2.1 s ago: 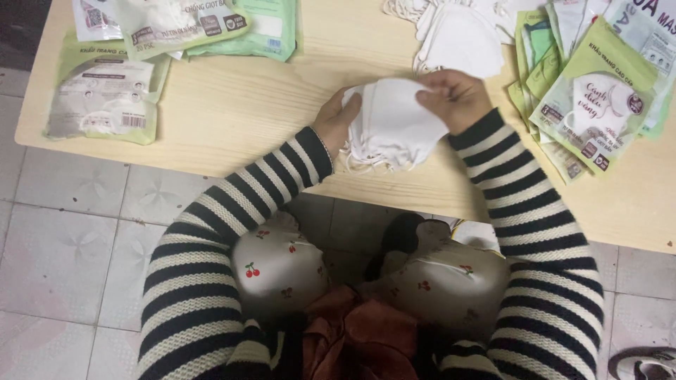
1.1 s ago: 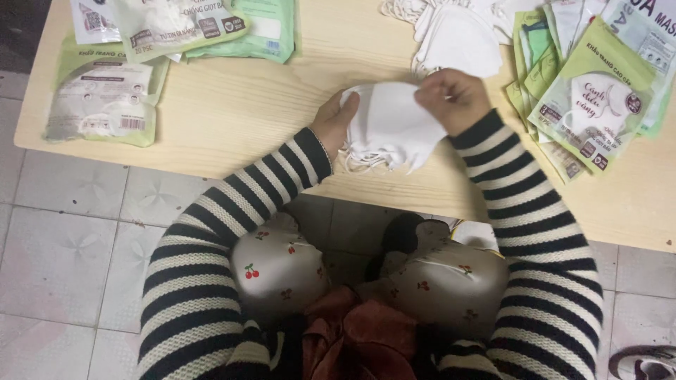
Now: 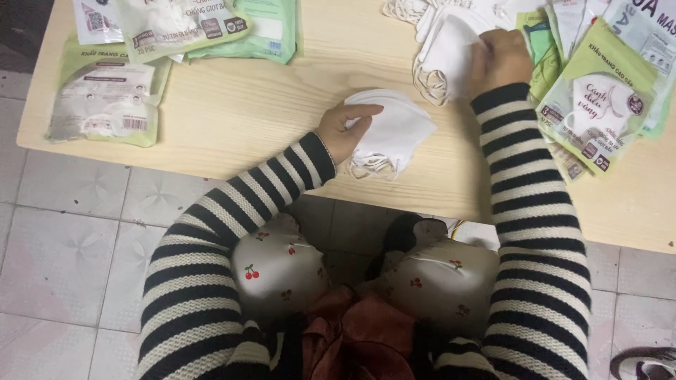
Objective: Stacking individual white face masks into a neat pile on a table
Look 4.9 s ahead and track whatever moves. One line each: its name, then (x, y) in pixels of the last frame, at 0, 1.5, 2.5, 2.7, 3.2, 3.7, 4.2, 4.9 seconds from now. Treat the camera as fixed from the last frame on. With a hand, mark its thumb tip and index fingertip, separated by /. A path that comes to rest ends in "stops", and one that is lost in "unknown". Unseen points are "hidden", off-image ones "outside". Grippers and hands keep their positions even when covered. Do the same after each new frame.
white face mask: (452, 51) (393, 125) hidden hidden hidden hidden hidden hidden
white face mask: hidden (454, 45) (389, 125) (391, 126) (395, 126) (395, 125) hidden hidden
white face mask: hidden hidden (458, 44) (458, 44) (456, 39) (450, 45) (405, 115) (393, 125)
left hand: (368, 118)/(381, 110) (366, 105)/(354, 127) (357, 92)/(366, 120) (366, 106)/(364, 119) (366, 105)/(363, 101) (365, 104)/(364, 102) (363, 99)/(343, 124) (363, 120)/(375, 85)
right hand: (482, 43)/(481, 45) (461, 67)/(488, 22) (407, 97)/(409, 101) (408, 93)/(409, 93) (453, 62)/(493, 27) (478, 36)/(478, 44) (421, 94)/(420, 96) (450, 61)/(483, 27)

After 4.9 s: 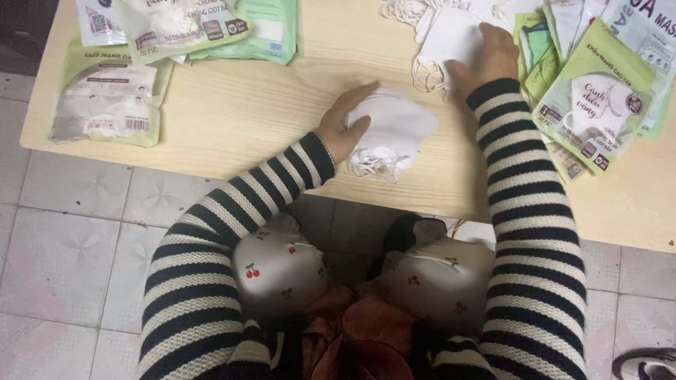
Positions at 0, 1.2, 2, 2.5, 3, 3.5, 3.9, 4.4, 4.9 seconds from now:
white face mask: (452, 42) (394, 129) (396, 129) (385, 129) hidden hidden hidden hidden hidden
white face mask: hidden (459, 43) (449, 43) (442, 63) (392, 128) (394, 129) (394, 128) hidden hidden
white face mask: hidden hidden hidden hidden (458, 43) (451, 40) (452, 50) (411, 110) (394, 127)
left hand: (364, 119)/(376, 85) (368, 113)/(370, 114) (370, 109)/(341, 130) (364, 106)/(359, 130) (372, 109)/(373, 110) (369, 112)/(351, 134) (368, 111)/(352, 135) (361, 103)/(339, 128) (369, 119)/(373, 122)
right hand: (451, 61)/(483, 27) (405, 111)/(411, 105) (467, 52)/(482, 31) (465, 48)/(472, 54) (406, 110)/(406, 106) (447, 60)/(494, 16) (473, 47)/(482, 37) (432, 94)/(430, 91) (435, 62)/(439, 68)

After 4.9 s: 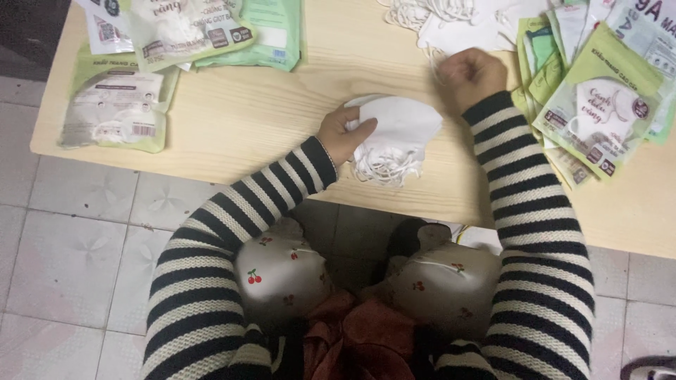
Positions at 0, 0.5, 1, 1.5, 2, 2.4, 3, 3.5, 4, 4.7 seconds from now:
bunch of loose white face masks: hidden outside outside (458, 39) stops
white face mask: hidden hidden hidden (462, 31) (463, 38) (480, 38) (398, 130) (405, 125) (415, 108) (390, 86)
white face mask: hidden hidden hidden hidden hidden hidden (468, 42) (460, 37) (463, 39) (497, 86)
left hand: (375, 121)/(378, 124) (375, 115)/(380, 110) (376, 118)/(379, 126) (377, 118)/(384, 115) (374, 125)/(380, 93) (371, 120)/(381, 116) (374, 111)/(375, 107) (381, 106)/(389, 103) (386, 90)/(395, 76) (353, 73)/(367, 67)
right hand: (441, 64)/(445, 70) outside outside (493, 32)/(481, 25) (465, 58)/(494, 22) (516, 22)/(518, 21) (412, 108)/(414, 103) (452, 58)/(492, 14) (496, 29)/(501, 27) (513, 53)/(514, 40)

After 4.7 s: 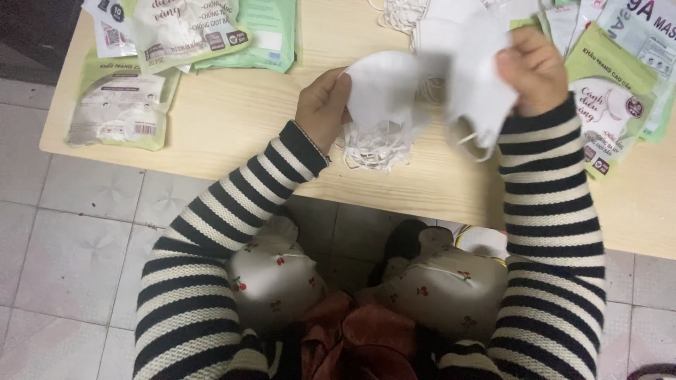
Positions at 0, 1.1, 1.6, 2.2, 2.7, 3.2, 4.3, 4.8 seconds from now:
stack of white face masks: (377, 144) (377, 144) (387, 134) stops
bunch of loose white face masks: (438, 37) (438, 37) (440, 48) (453, 25) (457, 44) (452, 59) (449, 66) (449, 66)
white face mask: (481, 87) (389, 107) (393, 136) (392, 139) (392, 140) (394, 139) hidden hidden
white face mask: hidden hidden hidden hidden hidden (433, 53) (393, 118) (391, 128)
left hand: (346, 77)/(359, 72) (355, 75)/(364, 83) (369, 112)/(378, 101) (370, 116)/(377, 107) (370, 118)/(377, 109) (370, 117)/(380, 108) (352, 98)/(358, 94) (363, 111)/(369, 99)
right hand: (497, 56)/(499, 43) (445, 62)/(478, 22) (444, 63)/(467, 39) (419, 73)/(425, 25) (485, 51)/(517, 20) (466, 37)/(476, 26) (419, 125)/(422, 123) (472, 66)/(467, 66)

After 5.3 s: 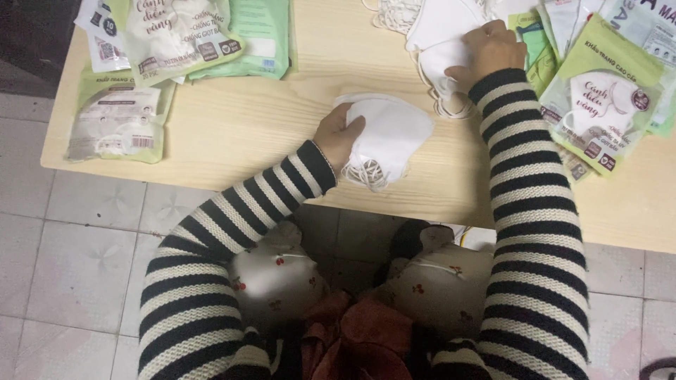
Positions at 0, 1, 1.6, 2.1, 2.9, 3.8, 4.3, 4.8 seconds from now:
white face mask: (446, 63) (398, 138) (397, 136) (399, 137) (399, 137) hidden hidden hidden
white face mask: hidden (450, 63) (450, 63) (446, 73) (451, 73) (396, 147) (402, 141) (399, 141)
white face mask: hidden hidden hidden hidden hidden (464, 70) (450, 69) (463, 60)
right hand: (448, 73)/(473, 44) (428, 81)/(428, 85) (436, 66)/(458, 39) (463, 77)/(464, 58) (468, 57)/(475, 57) (395, 128)/(401, 123) (447, 76)/(471, 38) (482, 44)/(489, 46)

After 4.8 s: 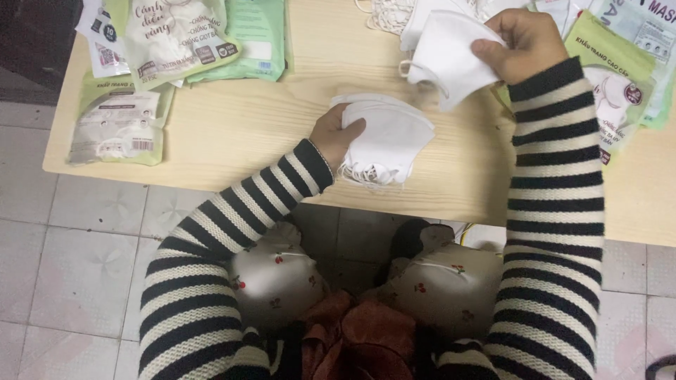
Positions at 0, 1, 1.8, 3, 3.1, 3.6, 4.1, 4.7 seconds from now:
stack of white face masks: (384, 138) (383, 136) (385, 137) (384, 147) (383, 146) (383, 154) stops
white face mask: (454, 57) (390, 131) (392, 130) hidden hidden hidden hidden hidden
white face mask: (428, 13) (434, 23) (459, 52) (399, 132) (394, 129) (392, 117) (378, 98) (358, 93)
white face mask: hidden hidden hidden (452, 44) (452, 44) (451, 53) (449, 78) (367, 81)
left hand: (365, 121)/(369, 108) (366, 124)/(365, 110) (366, 120)/(367, 104) (368, 115)/(373, 115) (366, 115)/(369, 118) (356, 107)/(355, 91) (347, 83)/(358, 73) (329, 70)/(341, 55)
right hand: (473, 42)/(480, 43) (433, 22)/outside (475, 43)/(484, 43) (406, 89)/(407, 80) (450, 53)/(447, 54) (463, 58)/(476, 46) (461, 61)/(462, 57) (414, 72)/(410, 77)

